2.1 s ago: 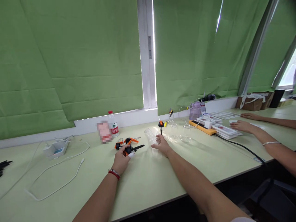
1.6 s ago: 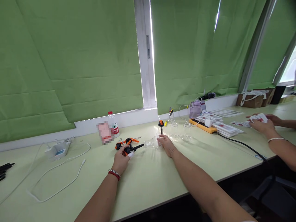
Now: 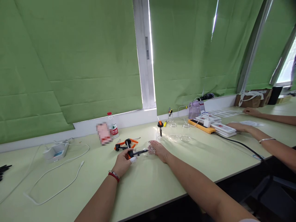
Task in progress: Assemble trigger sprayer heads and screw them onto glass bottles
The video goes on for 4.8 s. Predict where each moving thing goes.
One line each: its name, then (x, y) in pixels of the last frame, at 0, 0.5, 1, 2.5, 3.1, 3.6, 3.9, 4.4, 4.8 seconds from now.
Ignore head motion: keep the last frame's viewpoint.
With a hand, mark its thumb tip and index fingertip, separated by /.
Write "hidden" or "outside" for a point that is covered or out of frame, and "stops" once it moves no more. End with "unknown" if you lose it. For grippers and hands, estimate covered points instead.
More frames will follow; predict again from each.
left hand: (137, 159)/(134, 149) (137, 159)/(134, 149) (137, 159)/(135, 150) (137, 164)/(135, 155) (137, 164)/(135, 156) (136, 164)/(135, 155) (137, 163)/(136, 157) (136, 162)/(134, 154) (137, 163)/(135, 153)
right hand: (151, 141)/(149, 143) (150, 142)/(149, 144) (150, 142)/(148, 144) (148, 150)/(148, 146) (150, 158)/(147, 146) (149, 151)/(147, 146) (151, 143)/(147, 149) (149, 152)/(146, 142) (149, 146)/(147, 147)

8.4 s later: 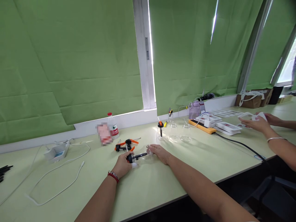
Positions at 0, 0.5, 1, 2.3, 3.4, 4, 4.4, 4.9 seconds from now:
right hand: (149, 146)/(147, 151) (149, 151)/(146, 144) (149, 147)/(146, 146) (149, 146)/(145, 147) (149, 148)/(146, 145) (149, 152)/(147, 141) (149, 148)/(146, 146) (149, 153)/(146, 141)

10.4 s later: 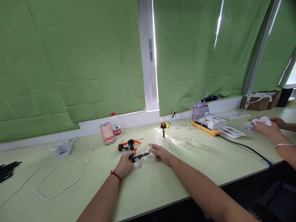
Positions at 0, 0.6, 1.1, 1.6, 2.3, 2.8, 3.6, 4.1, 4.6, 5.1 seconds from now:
black and orange trigger sprayer head: (134, 158) (134, 158) (134, 158) (134, 157) (134, 155) (133, 148) (148, 139) (151, 133) (151, 129) (151, 129)
clear glass bottle: (148, 155) (148, 155) (149, 154) (148, 154) (148, 154) (145, 153) (149, 150) (152, 144) (152, 139) (152, 139)
black and orange trigger sprayer head: (131, 143) (131, 143) (131, 143) (131, 143) (131, 143) (131, 143) (131, 143) (131, 143) (137, 148) (136, 149)
left hand: (140, 165)/(138, 154) (141, 165)/(138, 154) (139, 164)/(138, 154) (136, 161)/(137, 157) (140, 158)/(138, 153) (137, 153)/(129, 141) (140, 161)/(140, 152) (140, 159)/(140, 155) (145, 167)/(147, 164) (141, 162)/(143, 155)
right hand: (151, 150)/(148, 145) (152, 148)/(149, 145) (152, 148)/(149, 146) (152, 146)/(149, 148) (153, 146)/(149, 148) (152, 148)/(148, 146) (148, 155)/(151, 143) (155, 149)/(156, 141) (154, 151)/(153, 148) (153, 153)/(151, 151)

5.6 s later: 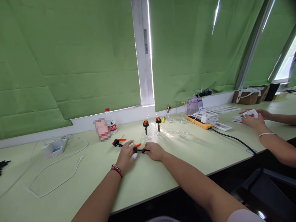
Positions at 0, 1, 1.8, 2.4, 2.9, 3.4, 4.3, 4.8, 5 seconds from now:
black and orange trigger sprayer head: (136, 150) (139, 153) (132, 147) (126, 144) (126, 145) (127, 146) (134, 149) stops
clear glass bottle: (182, 129) (182, 128) (158, 133) (154, 137) (154, 139) (155, 139) (149, 145) stops
left hand: (136, 154)/(138, 146) (140, 158)/(141, 147) (133, 151)/(134, 143) (127, 149)/(127, 140) (128, 149)/(128, 139) (129, 149)/(129, 140) (135, 154)/(137, 143) (138, 154)/(137, 143) (137, 149)/(138, 144)
right hand: (145, 152)/(142, 152) (177, 133)/(186, 127) (156, 141)/(159, 127) (157, 143)/(157, 134) (158, 144)/(158, 134) (159, 142)/(159, 135) (151, 148)/(150, 139) stops

